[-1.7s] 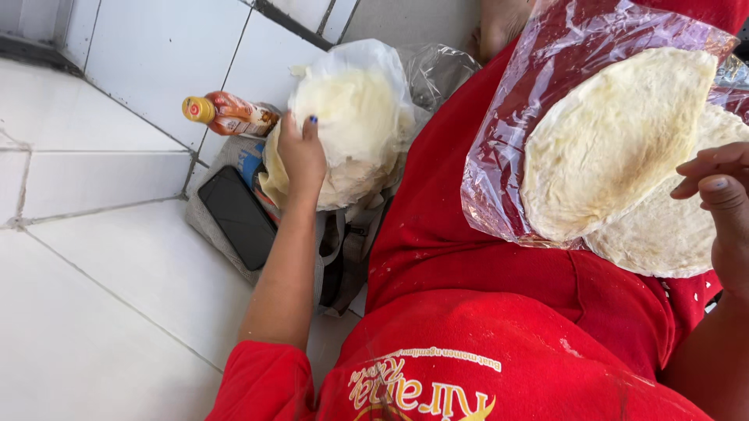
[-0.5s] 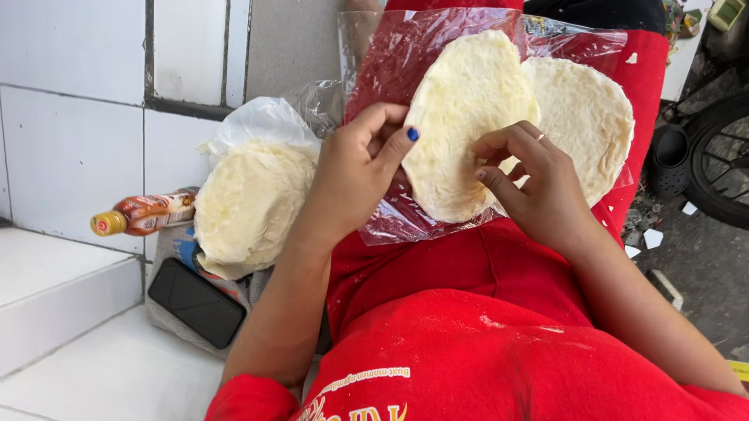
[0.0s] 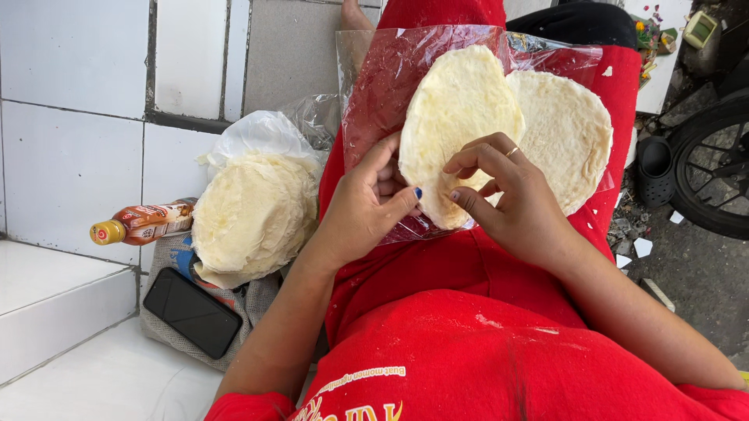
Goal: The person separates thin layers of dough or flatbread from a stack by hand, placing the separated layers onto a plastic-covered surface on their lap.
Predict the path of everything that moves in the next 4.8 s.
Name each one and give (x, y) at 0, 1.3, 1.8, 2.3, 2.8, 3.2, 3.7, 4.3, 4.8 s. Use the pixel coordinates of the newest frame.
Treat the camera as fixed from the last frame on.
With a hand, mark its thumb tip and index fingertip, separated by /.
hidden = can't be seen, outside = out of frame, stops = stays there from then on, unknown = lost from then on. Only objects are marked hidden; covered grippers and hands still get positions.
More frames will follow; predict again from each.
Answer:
round pale flatbread: (460, 131) (473, 130) (464, 133) (462, 131) (476, 132) (469, 159) (510, 162) (445, 139) (460, 148)
left hand: (420, 188)/(410, 128) (419, 197)/(422, 153) (406, 185)/(406, 152) (405, 182)/(404, 147) (446, 124)/(435, 91) (416, 162)/(415, 135) (453, 191)/(454, 138) (403, 154)/(394, 123) (397, 160)/(411, 146)
right hand: (452, 189)/(452, 171) (438, 203)/(444, 207) (429, 200)/(432, 196) (436, 193)/(430, 177) (445, 190)/(440, 180) (529, 132)/(556, 77) (573, 126)/(566, 88) (509, 130)/(516, 86) (450, 186)/(438, 147)

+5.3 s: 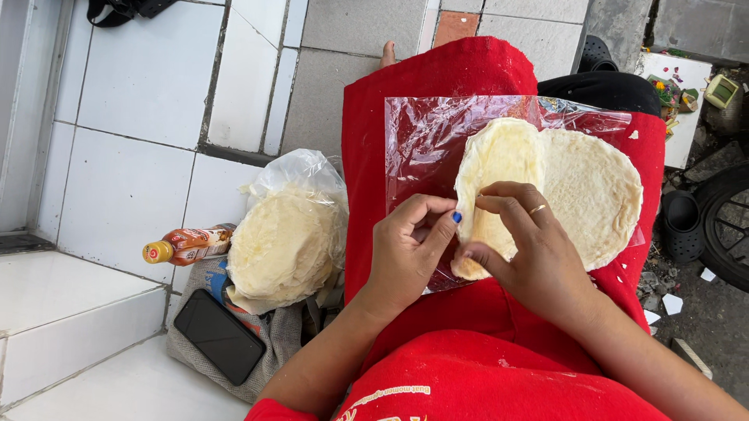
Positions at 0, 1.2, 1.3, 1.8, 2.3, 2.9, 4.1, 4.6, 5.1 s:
round pale flatbread: (500, 187) (494, 189) (489, 189) (489, 190) (491, 189) (491, 211) (488, 187) (491, 203) (256, 118)
thin pale flatbread sheet: hidden hidden hidden hidden hidden hidden (504, 214) (554, 222) (568, 223)
left hand: (453, 215)/(454, 210) (447, 216)/(443, 222) (435, 212)/(431, 218) (437, 217)/(425, 182) (428, 204)/(432, 190) (463, 168)/(464, 173) (454, 152)/(454, 162) (458, 191)/(470, 191) (231, 145)/(231, 113)
right hand: (465, 247)/(476, 203) (471, 241)/(475, 231) (468, 239)/(470, 229) (465, 242)/(463, 221) (469, 236)/(462, 206) (493, 149)/(493, 139) (509, 185)/(509, 201) (568, 263)/(552, 255) unknown

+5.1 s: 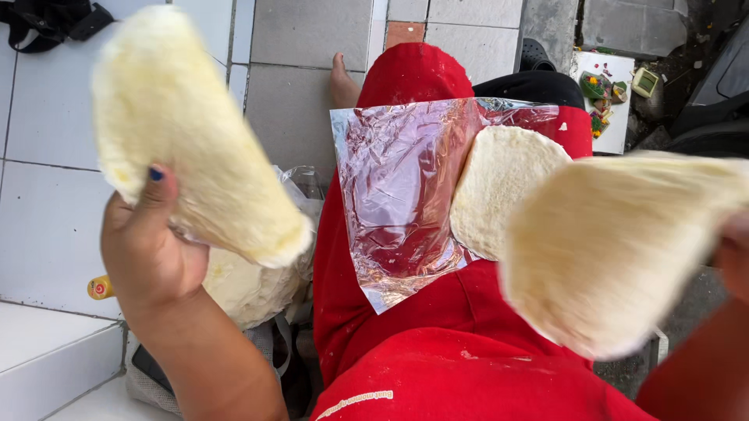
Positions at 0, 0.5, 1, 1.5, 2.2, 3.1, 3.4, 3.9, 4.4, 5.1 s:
round pale flatbread: (193, 138) (591, 236) (421, 173) (545, 218) (532, 156) (458, 189) (460, 182) (466, 180) (472, 181) (474, 181)
thin pale flatbread sheet: (514, 214) (528, 214) (540, 213) stops
clear plastic sheet: (421, 193) (421, 193) (526, 177) (423, 177) stops
left hand: (168, 168)/(169, 135) (489, 220)/(503, 223) (392, 194)/(401, 169) (489, 184)/(504, 174) (441, 181)/(446, 161) (408, 223)/(412, 218) (416, 229)/(414, 225) (416, 232)/(408, 230) (421, 237)/(415, 225) (420, 234)/(415, 225)

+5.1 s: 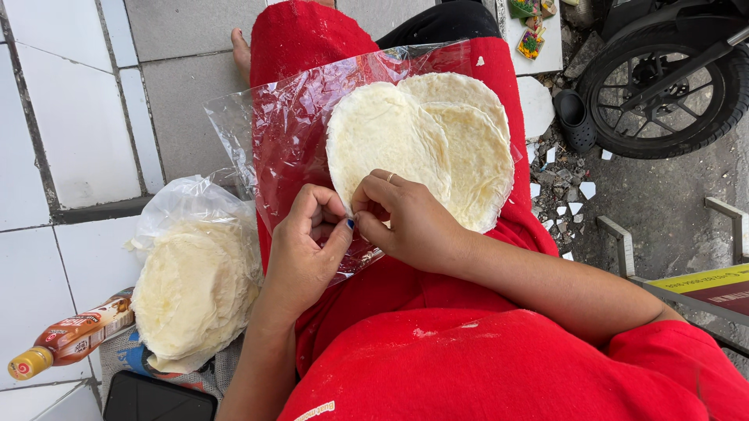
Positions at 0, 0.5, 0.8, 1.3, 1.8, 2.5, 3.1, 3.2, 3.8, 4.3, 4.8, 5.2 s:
left hand: (349, 220)/(340, 212) (344, 216)/(331, 208) (340, 220)/(327, 209) (349, 218)/(337, 213) (345, 219)/(334, 209) (347, 196)/(342, 202) (351, 187)/(336, 186) (353, 186)/(339, 189) (337, 176)/(334, 184) (340, 180)/(335, 189) (329, 173)/(338, 186) (330, 175)/(339, 188)
right hand: (359, 213)/(362, 214) (358, 214)/(360, 210) (360, 211)/(358, 206) (358, 207)/(359, 207) (355, 204)/(360, 202) (363, 201)/(367, 197) (370, 190)/(362, 176) (373, 186)/(366, 182) (356, 193)/(369, 185) (364, 178)/(368, 180) (368, 195)/(347, 173) (356, 184)/(360, 146)

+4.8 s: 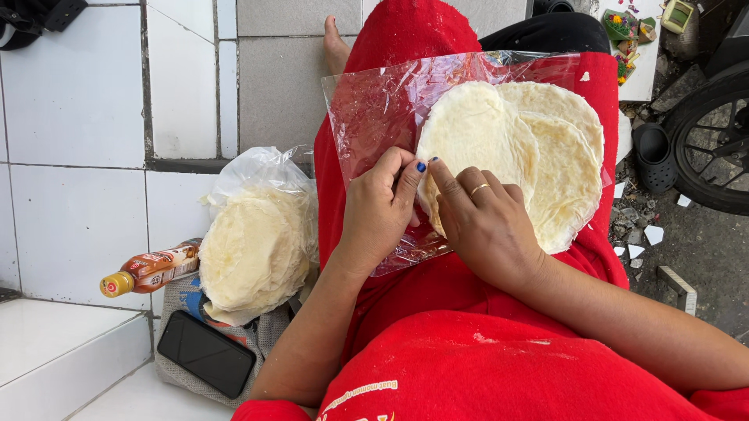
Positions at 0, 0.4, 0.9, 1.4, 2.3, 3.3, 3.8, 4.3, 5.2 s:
round pale flatbread: (476, 152) (476, 155) (476, 153) (474, 152) (478, 155) (454, 154) (461, 156) (447, 161) (471, 176)
thin pale flatbread sheet: hidden hidden hidden hidden hidden (475, 165) (479, 168) (477, 163) (494, 167)
left hand: (419, 161)/(422, 176) (420, 164)/(423, 178) (417, 176)/(421, 165) (416, 175)/(423, 160) (415, 175)/(422, 161) (402, 162)/(410, 148) (444, 190)/(446, 223) (418, 178)/(414, 213) (432, 201)/(434, 220)
right hand: (448, 191)/(433, 165) (438, 178)/(450, 141) (442, 202)/(430, 189) (444, 204)/(451, 211) (439, 216)/(451, 217) (453, 225)/(462, 218) (467, 214)/(460, 218) (465, 232)/(463, 232) (447, 250)/(451, 235)

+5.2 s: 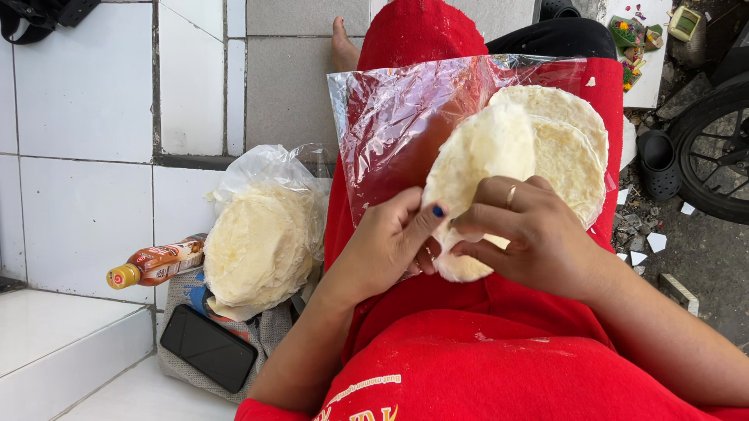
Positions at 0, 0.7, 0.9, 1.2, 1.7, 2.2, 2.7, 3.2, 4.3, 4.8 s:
round pale flatbread: (477, 178) (456, 173) (457, 174) (447, 168) (435, 158) (429, 164) (417, 154) (448, 157) (419, 166) (405, 147)
thin pale flatbread sheet: (501, 170) (489, 175) (495, 174) (480, 175) (478, 168) (475, 168) (476, 179) (481, 177) (477, 214) (520, 210)
left hand: (439, 201)/(439, 220) (403, 168)/(393, 198) (403, 166)/(395, 195) (397, 165)/(394, 192) (402, 177)/(400, 204) (393, 177)/(383, 202) (383, 176)/(376, 183) (420, 212)/(416, 235) (368, 177)/(382, 163) (350, 167)/(360, 146)
right hand: (452, 250)/(457, 236) (435, 255)/(445, 206) (436, 234)/(437, 208) (451, 234)/(452, 227) (449, 231)/(446, 209) (444, 239)/(447, 233) (447, 241)/(444, 229) (442, 241)/(442, 235) (494, 234)/(485, 235) (607, 223)/(596, 224)

